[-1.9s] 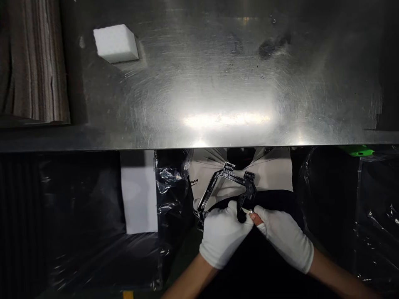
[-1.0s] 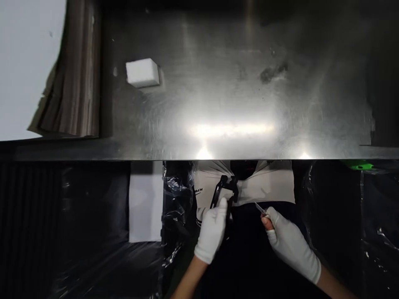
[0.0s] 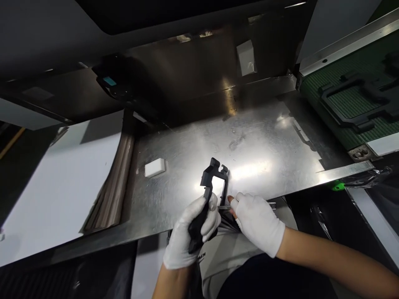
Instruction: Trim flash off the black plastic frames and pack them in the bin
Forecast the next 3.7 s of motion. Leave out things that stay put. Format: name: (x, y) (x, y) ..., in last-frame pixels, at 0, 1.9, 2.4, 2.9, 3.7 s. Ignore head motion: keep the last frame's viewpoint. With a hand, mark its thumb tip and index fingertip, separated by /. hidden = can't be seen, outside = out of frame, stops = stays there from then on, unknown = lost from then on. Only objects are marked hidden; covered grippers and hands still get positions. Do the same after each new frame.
black plastic frame: (211, 195) (357, 225) (346, 211) (338, 201) (338, 201)
metal utility knife: (229, 208) (234, 162) (234, 162) (234, 162) hidden
black plastic frame: (352, 101) (352, 101) (352, 101) (352, 101) (246, 138)
black plastic frame: (391, 76) (391, 76) (391, 76) (391, 76) (308, 154)
left hand: (204, 196)/(214, 210) (361, 259)/(359, 238) unknown
right hand: (232, 209)/(233, 205) outside/(387, 242) unknown

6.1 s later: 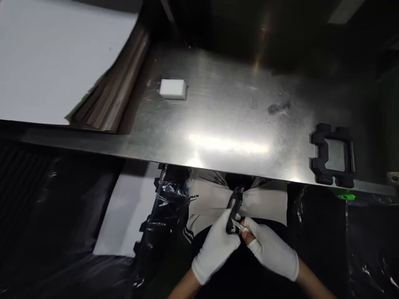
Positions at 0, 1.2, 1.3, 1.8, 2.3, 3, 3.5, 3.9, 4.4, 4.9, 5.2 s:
metal utility knife: (243, 228) (232, 230) (233, 232) (265, 215) (257, 197) (244, 233) stops
black plastic frame: hidden (233, 214) (234, 216) (232, 216) (227, 207) (219, 215) stops
right hand: (240, 232)/(242, 240) (238, 231)/(233, 236) (238, 232)/(233, 238) (253, 217)/(256, 222) (244, 203)/(249, 209) (245, 238)/(250, 247) (245, 238)/(250, 248) (248, 240)/(251, 253) (248, 239)/(250, 251) (247, 238)/(249, 249) (247, 237)/(248, 247)

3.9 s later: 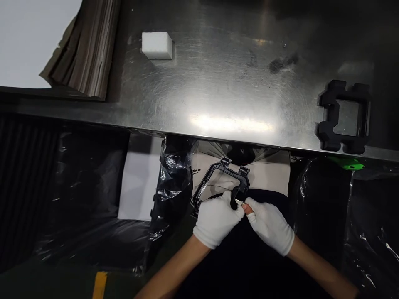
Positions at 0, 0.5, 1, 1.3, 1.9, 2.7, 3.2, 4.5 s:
metal utility knife: (243, 204) (244, 203) (244, 203) (244, 201) (259, 188) (294, 158) (244, 126) (274, 95)
black plastic frame: (219, 187) (220, 188) (219, 187) (220, 185) (218, 183) (197, 109) (255, 63) (188, 48)
left hand: (238, 201)/(228, 201) (237, 201)/(229, 201) (237, 200)/(228, 200) (238, 199)/(228, 199) (236, 191)/(227, 197) (202, 162)/(200, 180) (244, 109)/(240, 118) (136, 104)/(162, 120)
right hand: (244, 204)/(248, 215) (245, 204)/(247, 214) (244, 203)/(246, 212) (244, 202)/(245, 211) (258, 190)/(257, 200) (289, 158)/(278, 158) (247, 130)/(245, 128) (256, 95)/(252, 85)

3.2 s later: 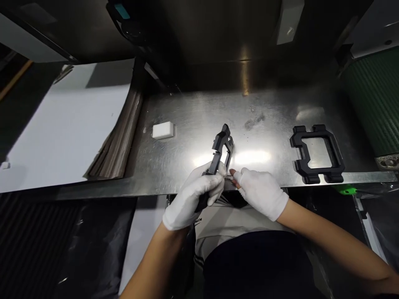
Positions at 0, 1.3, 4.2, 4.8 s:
metal utility knife: (232, 178) (245, 157) (244, 158) (244, 253)
black plastic frame: (217, 162) (185, 180) (141, 214) (141, 214)
black plastic frame: (317, 154) (317, 154) hidden (239, 228)
left hand: (222, 179)/(220, 187) (142, 214)/(160, 211) unknown
right hand: (235, 181)/(235, 176) (231, 162)/(230, 149) (213, 198)/(214, 196) (247, 251)/(255, 262)

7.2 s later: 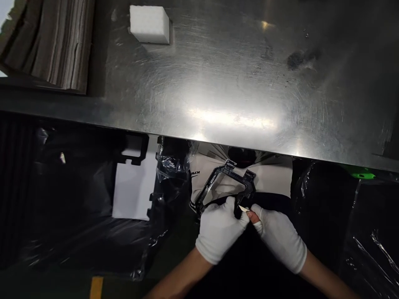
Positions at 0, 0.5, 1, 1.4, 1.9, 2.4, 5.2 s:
metal utility knife: (247, 211) (250, 211) (279, 196) (332, 176) (287, 138) (292, 121) (329, 101)
black plastic frame: (223, 192) (225, 195) (223, 193) (233, 203) (302, 103) (306, 98) hidden
left hand: (242, 208)/(232, 208) (243, 208)/(233, 212) (212, 188)/(229, 213) (213, 181)/(243, 229) (313, 77)/(294, 125) (315, 76)/(293, 127) (345, 161)/(330, 167)
right hand: (247, 212)/(251, 221) (248, 212)/(250, 221) (276, 199)/(273, 208) (329, 180)/(316, 188) (288, 144)/(278, 134) (291, 129)/(283, 115) unknown

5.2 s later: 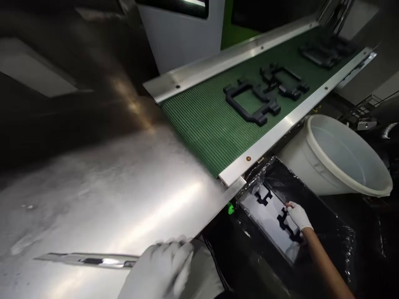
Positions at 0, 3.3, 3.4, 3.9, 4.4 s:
metal utility knife: (90, 260) (82, 254) (92, 248) outside outside
black plastic frame: (251, 102) outside outside outside outside
left hand: (185, 254)/(190, 261) outside outside outside outside

